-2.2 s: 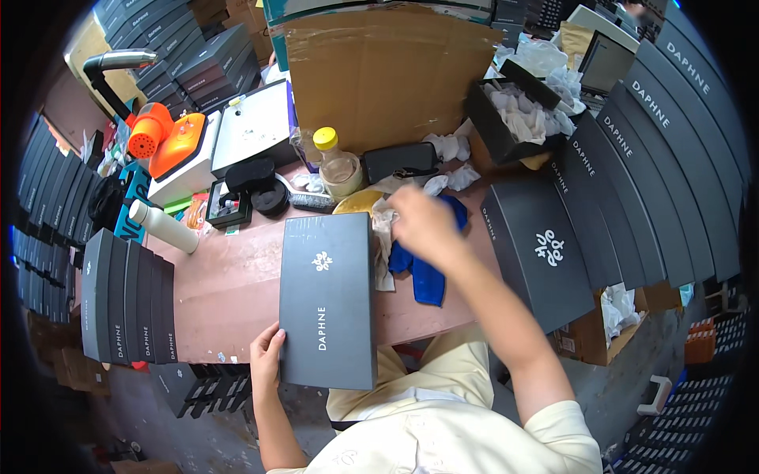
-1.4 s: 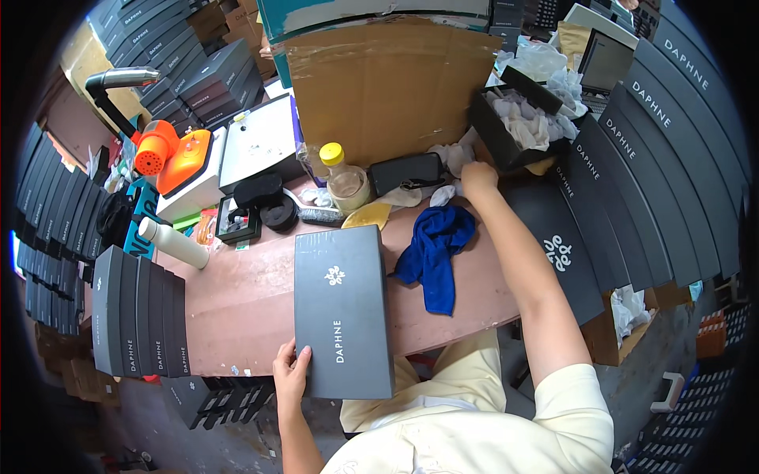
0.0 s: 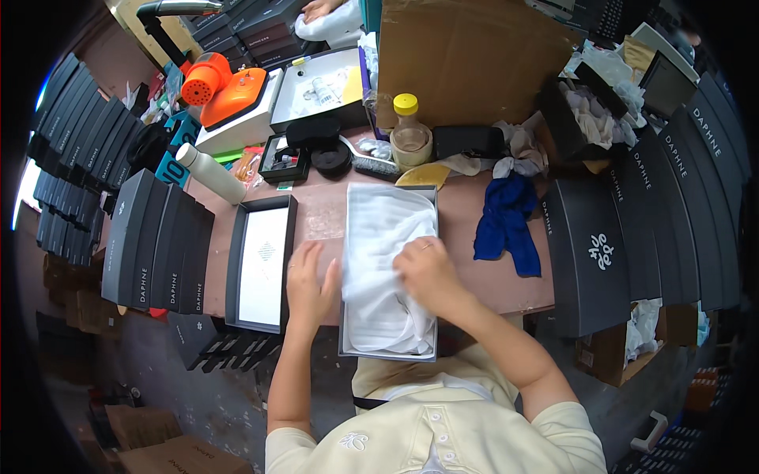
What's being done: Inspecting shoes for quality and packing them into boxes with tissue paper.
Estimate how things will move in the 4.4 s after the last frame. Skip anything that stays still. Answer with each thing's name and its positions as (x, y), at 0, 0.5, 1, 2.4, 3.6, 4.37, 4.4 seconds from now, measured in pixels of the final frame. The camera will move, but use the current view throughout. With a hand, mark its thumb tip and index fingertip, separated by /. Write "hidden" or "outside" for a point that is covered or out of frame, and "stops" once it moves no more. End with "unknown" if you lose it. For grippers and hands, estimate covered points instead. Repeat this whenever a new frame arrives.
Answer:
dark gray shoebox base: (390, 273) (390, 273) (317, 282) stops
striped white tissue sheet: (385, 255) (472, 227) (396, 270) (396, 270) (246, 210) (334, 191) (334, 191)
white fabric shoe bag: (409, 320) (384, 226) (349, 187) (448, 273) (297, 344) (233, 400) (223, 407)
left hand: (331, 269)/(317, 243) (428, 316)/(433, 298) (355, 299)/(329, 247) (412, 293)/(411, 272) (380, 374)/(381, 350) (199, 416)/(188, 406) (193, 430)/(181, 420)
right hand: (401, 280)/(399, 264) (390, 233)/(399, 216) (397, 194)/(404, 185) (499, 318)/(488, 286) (285, 250)/(296, 248) (324, 307)/(323, 290) (322, 306)/(322, 288)

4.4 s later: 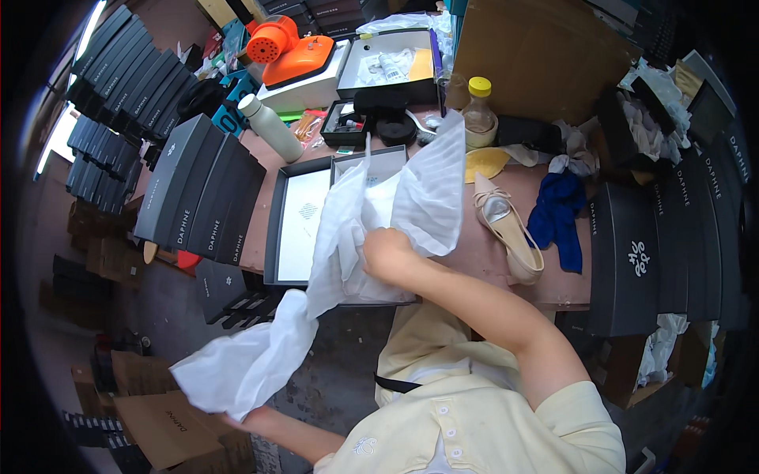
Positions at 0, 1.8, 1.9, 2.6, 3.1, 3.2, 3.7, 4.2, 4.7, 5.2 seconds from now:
white fabric shoe bag: (359, 231) (399, 204) (394, 203) (395, 256) (401, 236) (333, 208) (296, 228) hidden hidden hidden
pale pink high-heeled shoe with bow: hidden hidden hidden hidden (512, 294) (500, 283) (533, 278) (457, 238) (456, 246) (455, 245)
white foam toe insert: hidden hidden hidden hidden hidden (443, 249) (515, 230) (437, 173) stops
left hand: (210, 379)/(199, 367) (329, 174)/(357, 154) (324, 179)/(353, 156) (310, 227)/(352, 201) (320, 201)/(331, 190) (313, 189)/(315, 183) (339, 233)/(328, 218) (488, 309)/(468, 267) (480, 291)/(467, 280) (482, 293)/(468, 284)
right hand: (370, 270)/(373, 251) (460, 270)/(478, 220) (468, 272)/(491, 221) (461, 305)/(469, 282) (508, 319)/(501, 268) (560, 340)/(545, 276) (538, 352)/(566, 298) (476, 279)/(491, 251) (448, 226)/(449, 222) (451, 241)/(449, 235)

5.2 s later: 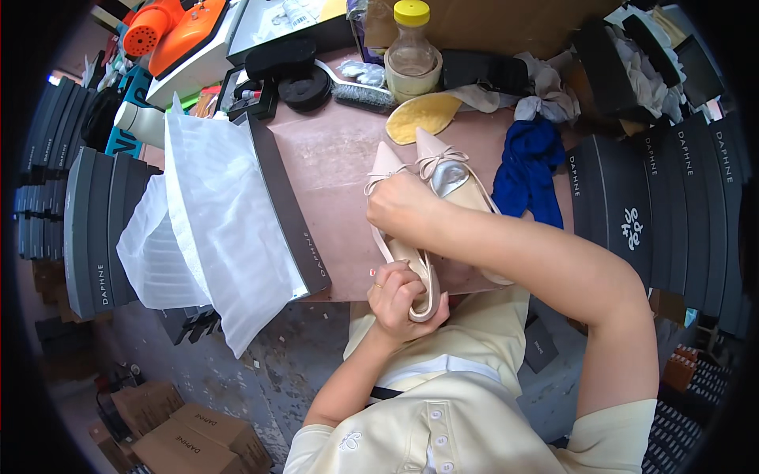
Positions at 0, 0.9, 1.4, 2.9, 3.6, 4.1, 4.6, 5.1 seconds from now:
pale pink high-heeled shoe with bow: (455, 190) (455, 190) (455, 190) (464, 218) (467, 218) (463, 213) (462, 214) (461, 200)
white plastic toe shaper: hidden (379, 169) (366, 123) stops
white foam toe insert: (448, 178) (448, 178) (448, 178) (436, 195) (447, 200) (494, 156) stops
left hand: (444, 292)/(425, 288) (448, 294)/(426, 284) (452, 300)/(431, 304) (508, 276)/(509, 261) (510, 273)/(508, 261) (509, 274)/(506, 261) (514, 278)/(503, 277) (514, 275)/(506, 256)
right hand: (395, 226)/(392, 217) (409, 233)/(406, 215) (355, 231)/(387, 197) (472, 204)/(465, 189) (467, 197)/(455, 185) (465, 209)/(464, 178) (414, 213)/(435, 170) (413, 226)/(457, 197)

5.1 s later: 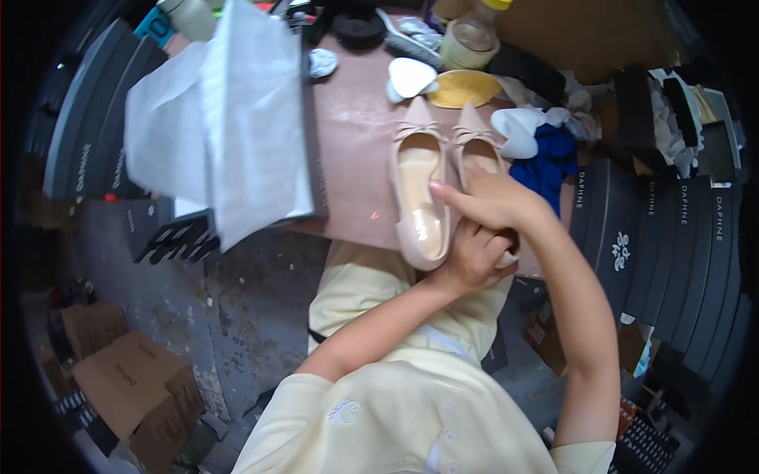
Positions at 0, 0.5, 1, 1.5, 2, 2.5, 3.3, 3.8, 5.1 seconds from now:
pale pink high-heeled shoe with bow: (480, 172) (486, 185) (532, 344) (511, 367) (499, 367) (513, 341) (540, 245) (492, 255) (542, 262)
pale pink high-heeled shoe with bow: (421, 184) (421, 184) (409, 171) (412, 177) (399, 214) (391, 248) (405, 255) (396, 286) (401, 253)
left hand: (509, 258)/(510, 235) (477, 299)/(448, 279) (424, 236)/(375, 183) (394, 211)/(408, 196) (383, 278)/(385, 225) (377, 327)/(368, 253) (394, 316)/(427, 274) (422, 321)/(426, 338) (408, 296)/(409, 264)
right hand: (433, 179)/(475, 170) (482, 245)/(516, 209) (601, 393)/(594, 327) (602, 394)/(584, 333) (596, 398)/(576, 336) (591, 415)/(592, 334) (585, 321)/(544, 296) (528, 320)/(489, 322) (552, 343)/(530, 299)

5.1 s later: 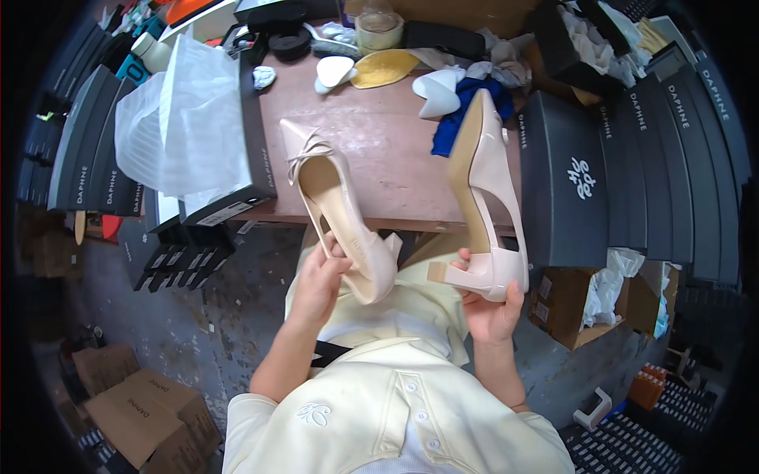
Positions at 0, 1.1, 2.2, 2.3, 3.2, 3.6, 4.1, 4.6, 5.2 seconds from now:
crumpled white paper wad: (479, 70) (479, 70) (479, 70) (479, 70) (479, 70) (479, 70) (479, 70) (479, 70) (445, 78)
pale pink high-heeled shoe with bow: (486, 201) (437, 211) (432, 168) (425, 160) (404, 149) stops
pale pink high-heeled shoe with bow: (336, 213) (344, 198) (343, 169) (344, 162) (356, 148) stops
white foam toe insert: (323, 85) (323, 85) (323, 85) (323, 85) (323, 85) (323, 85) (323, 85) (319, 62) (345, 129)
white plastic toe shaper: (334, 70) (334, 70) (334, 70) (334, 70) (337, 63) (362, 134) (357, 124) (357, 124) hidden
white foam toe insert: (439, 104) (439, 104) (439, 104) (439, 104) (439, 104) (439, 104) (427, 91) (403, 123) (400, 125)
white plastic toe shaper: (434, 85) (434, 85) (434, 85) (434, 85) (435, 45) (419, 81) (400, 126) hidden hidden
left hand: (345, 252)/(351, 228) (278, 178)/(305, 164) (323, 215)/(324, 183) (329, 202)/(324, 175) (338, 85)/(341, 72) (349, 153)/(361, 141) (356, 112)/(354, 100) (324, 78)/(320, 64) (329, 149)/(338, 127)
right hand: (515, 282)/(484, 243) (416, 259)/(480, 201) (432, 249)/(471, 200) (415, 239)/(462, 186) (454, 68)/(460, 65) (400, 153)/(401, 142) (420, 99)/(439, 103) (397, 152)/(394, 143) (445, 75)/(456, 63)

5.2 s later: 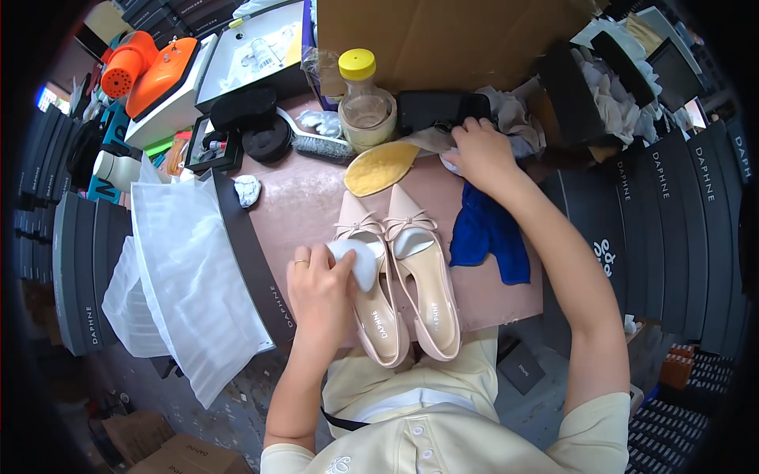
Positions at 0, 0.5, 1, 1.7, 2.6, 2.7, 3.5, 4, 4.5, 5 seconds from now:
crumpled white paper wad: (452, 162) (408, 238) (406, 240) hidden hidden hidden (412, 244) (412, 244) hidden hidden
white fabric shoe bag: hidden hidden hidden hidden hidden hidden hidden (150, 242) (424, 355) (426, 358)
pale pink high-heeled shoe with bow: (371, 281) (371, 281) (371, 280) (371, 286) (379, 280) (378, 280) (378, 295) stops
white foam toe insert: (355, 261) (371, 244) (362, 246) hidden hidden hidden hidden hidden hidden hidden
crumpled white paper ball: (247, 190) (247, 190) (247, 190) (241, 190) (361, 252) (362, 251) (359, 253) (359, 253) hidden hidden
left hand: (342, 283)/(345, 256) (356, 260)/(370, 231) (371, 256)/(367, 221) (360, 247)/(353, 228) (369, 270)/(355, 224) (368, 269)/(356, 223) (160, 364)/(139, 356) (169, 233)/(167, 220) (366, 437)/(385, 441) (402, 383)/(365, 245)
right hand: (450, 156)/(460, 138) (415, 262)/(406, 251) (416, 236)/(418, 205) (247, 198)/(248, 183) (377, 266)/(375, 254) (383, 270)/(380, 256) (471, 295)/(466, 254) (408, 402)/(406, 391) (485, 419)/(489, 311) (502, 332)/(501, 326)

